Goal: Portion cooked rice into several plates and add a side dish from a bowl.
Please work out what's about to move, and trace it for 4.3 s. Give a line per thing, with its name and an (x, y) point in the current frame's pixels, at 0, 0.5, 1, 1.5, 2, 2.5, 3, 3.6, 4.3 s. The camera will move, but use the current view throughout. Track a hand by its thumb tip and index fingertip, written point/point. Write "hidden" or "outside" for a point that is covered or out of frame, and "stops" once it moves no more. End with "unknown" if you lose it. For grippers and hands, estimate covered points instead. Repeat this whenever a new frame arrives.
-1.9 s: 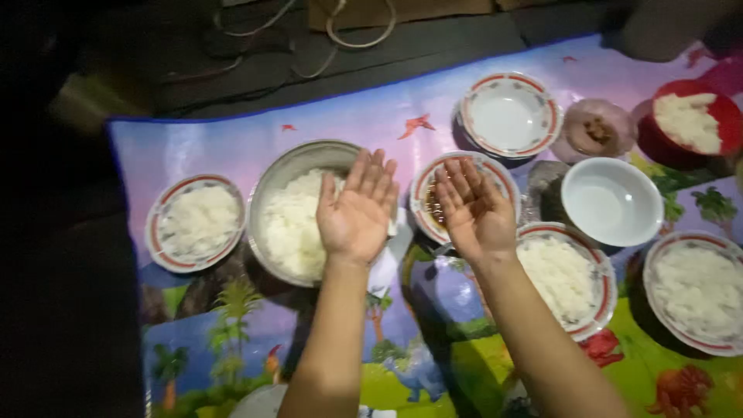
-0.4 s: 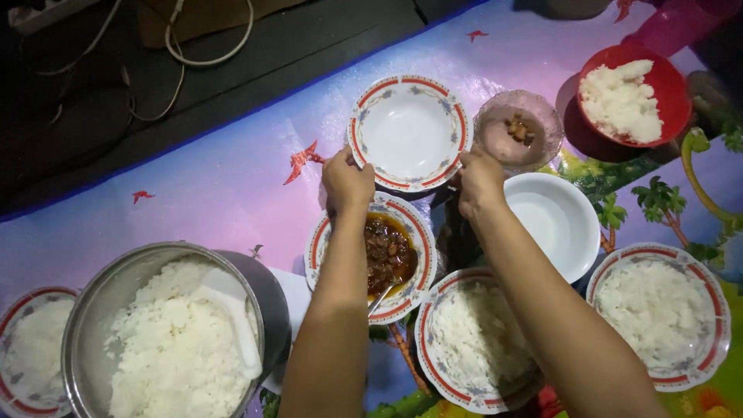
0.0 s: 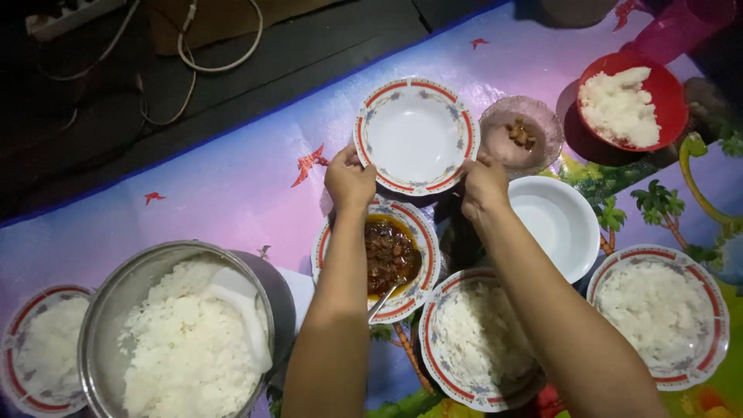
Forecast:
white plate with red floral rim: (416, 136) (428, 142) (361, 205) (209, 317) (73, 383) (46, 376) (46, 379) (26, 391) (29, 389)
white plastic rice paddle: (245, 309) (245, 309) (254, 303) (264, 298) (274, 292) (269, 274) (262, 260) (259, 259) (254, 259)
left hand: (373, 165)/(359, 148) (372, 183)/(355, 159) (293, 242)/(273, 213) (176, 342)/(208, 301) outside/(91, 357) outside/(70, 361) outside/(63, 366) outside/(44, 374) outside/(47, 374)
right hand: (461, 161)/(461, 147) (482, 165)/(498, 144) (448, 220)/(468, 182) (322, 285)/(332, 244) (273, 323)/(290, 296) (286, 278)/(290, 262) (279, 279)/(288, 274) (271, 259)/(287, 260) (253, 272)/(263, 264)

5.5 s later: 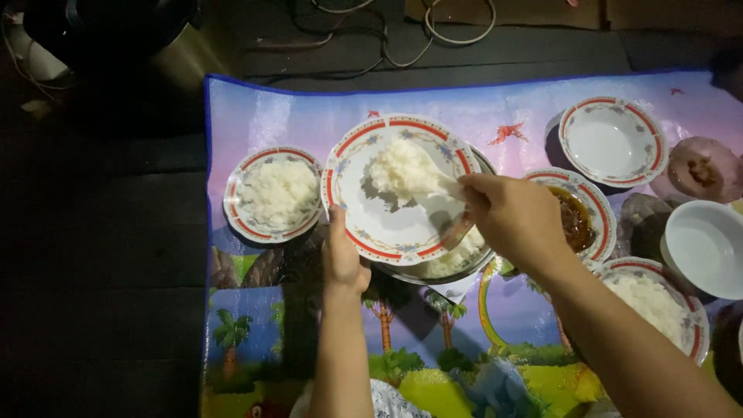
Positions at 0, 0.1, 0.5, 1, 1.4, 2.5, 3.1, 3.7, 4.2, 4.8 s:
white plate with red floral rim: (401, 189) (402, 190) (400, 193) (394, 192) (395, 189) (383, 194) (377, 188) (383, 192) (328, 183) (319, 186)
white plastic rice paddle: (441, 182) (444, 171) (445, 151) (422, 196) (423, 204) (438, 193) (434, 198) (406, 213) (479, 226) (438, 220)
left hand: (331, 206)/(359, 191) (332, 207)/(358, 191) (329, 207)/(357, 191) (322, 209)/(345, 189) (323, 207)/(348, 189) (308, 211)/(335, 191) (302, 219)/(328, 194) (309, 218)/(335, 197) (265, 226)/(288, 202) (254, 233)/(280, 205)
right hand: (465, 198)/(464, 181) (472, 187)/(471, 176) (490, 171)/(488, 161) (483, 216)/(477, 202) (477, 226)/(467, 211) (490, 215)/(480, 192) (478, 215)/(474, 198) (456, 235)/(446, 218) (515, 240)/(500, 227) (451, 221)/(443, 209)

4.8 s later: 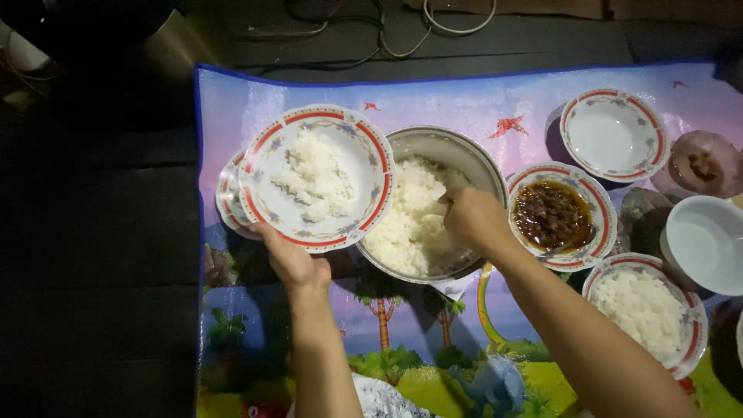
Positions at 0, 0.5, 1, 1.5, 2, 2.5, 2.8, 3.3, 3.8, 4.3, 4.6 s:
white plate with red floral rim: (317, 178) (314, 179) (311, 178) (305, 179) (329, 185) (369, 183) (372, 184) stops
white plastic rice paddle: (439, 214) (437, 211) (420, 209) (440, 200) (481, 177) (428, 193) (424, 197) (426, 189) (433, 172) (428, 170) (416, 170)
left hand: (250, 227)/(277, 198) (249, 230)/(274, 198) (247, 230)/(270, 196) (241, 231)/(263, 196) (259, 221)/(283, 196) (292, 212)/(316, 185) (292, 213)/(317, 186) stops
right hand: (452, 214)/(444, 202) (450, 209)/(441, 204) (428, 208)/(418, 201) (463, 197)/(456, 190) (519, 185)/(505, 180) (461, 197)/(447, 186) (457, 202)/(438, 184) (458, 200)/(440, 181) (464, 181)/(455, 167) (474, 194)/(464, 185) (464, 199)/(452, 193)

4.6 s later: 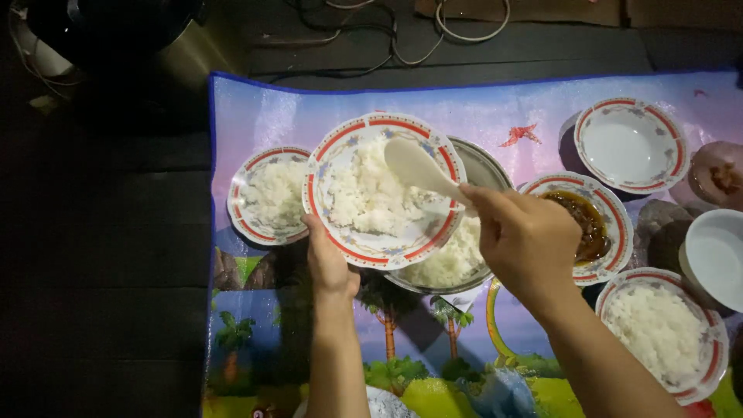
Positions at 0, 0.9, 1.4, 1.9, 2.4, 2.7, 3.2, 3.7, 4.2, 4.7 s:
white plate with red floral rim: (384, 190) (331, 184) (330, 183) (328, 183) (307, 186) (306, 185) (336, 183) (379, 187) (383, 189) (387, 191)
white plastic rice paddle: (426, 172) (451, 204) (431, 217) (422, 215) (428, 207) (434, 198) (495, 178) (434, 197) (444, 177) (444, 183)
left hand: (302, 217)/(331, 191) (262, 229)/(288, 204) (261, 228)/(284, 200) (258, 231)/(284, 203) (246, 239)/(270, 202) (244, 240)/(270, 200) (267, 222)/(292, 198) (299, 208)/(329, 182) (299, 210)/(332, 186) (302, 211)/(335, 185)
right hand: (474, 202)/(461, 195) (481, 212)/(468, 198) (440, 214)/(434, 210) (437, 215)/(429, 210) (435, 207)/(433, 207) (453, 199)/(446, 196) (536, 185)/(522, 185) (470, 209)/(454, 194) (476, 196)/(464, 175) (478, 198)/(464, 175)

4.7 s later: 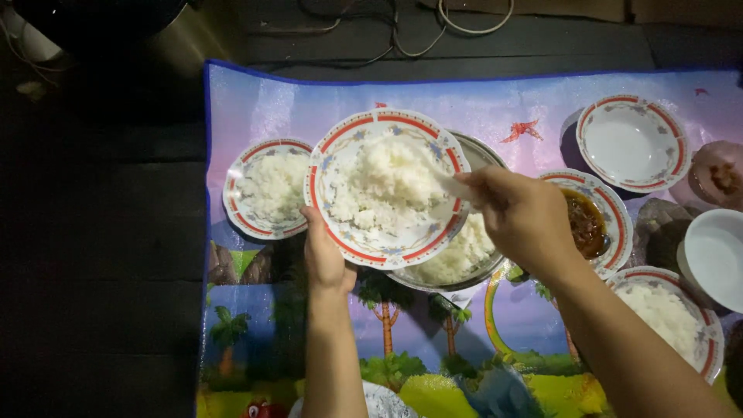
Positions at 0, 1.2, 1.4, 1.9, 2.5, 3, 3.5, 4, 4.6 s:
white plate with red floral rim: (387, 188) (386, 190) (385, 192) (383, 192) (365, 186) (393, 193) (425, 189) (517, 238) (525, 336)
white plastic rice paddle: (446, 181) (428, 169) (428, 179) (396, 194) (498, 195) (476, 226) stops
left hand: (300, 208)/(334, 181) (300, 211)/(332, 184) (300, 211)/(330, 186) (299, 213)/(333, 188) (283, 217)/(310, 188) (307, 214)/(337, 189) (350, 201)/(365, 192) (444, 245)/(463, 235) (471, 351)/(484, 347)
right hand: (480, 196)/(466, 173) (477, 199)/(464, 192) (479, 207)/(468, 201) (449, 234)/(428, 219) (559, 213)/(550, 202) (504, 214)/(506, 198) (509, 216)/(502, 192) (623, 286)/(614, 255) (624, 381)/(618, 353)

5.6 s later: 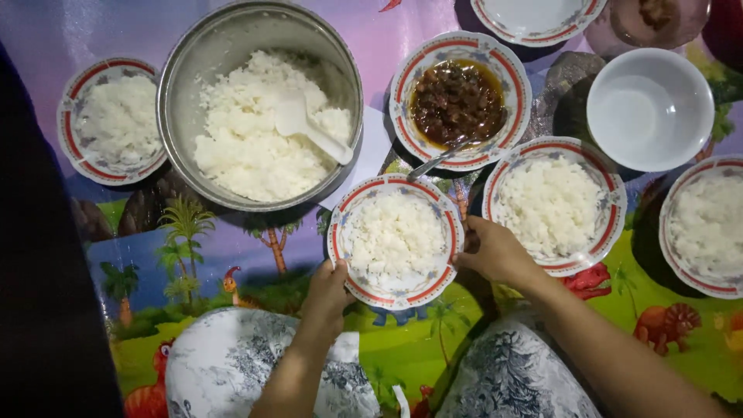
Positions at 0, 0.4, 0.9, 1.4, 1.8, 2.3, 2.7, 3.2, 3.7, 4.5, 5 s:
white plate with red floral rim: (537, 9) (537, 9) (537, 9) outside outside outside outside outside (250, 66) (161, 95) (154, 96)
white plastic rice paddle: (309, 125) (309, 125) (309, 125) (309, 125) (309, 125) (309, 125) (309, 125) (309, 125) (318, 113) (330, 94) (327, 131)
left hand: (342, 260)/(353, 256) (343, 258)/(305, 234) (442, 70)/(435, 62) outside outside outside outside (343, 31)/outside (200, 133)/(235, 99) (116, 169)/(146, 125) (108, 172)/(141, 128)
right hand: (456, 260)/(458, 237) (475, 231)/(484, 207) (567, 66)/(554, 61) (550, 37)/(546, 31) (551, 36)/(557, 9) (571, 22)/outside (603, 28)/(607, 2) (548, 57)/(539, 29) (393, 78)/(373, 66) (386, 108)/(376, 95) (387, 120)/(398, 126)

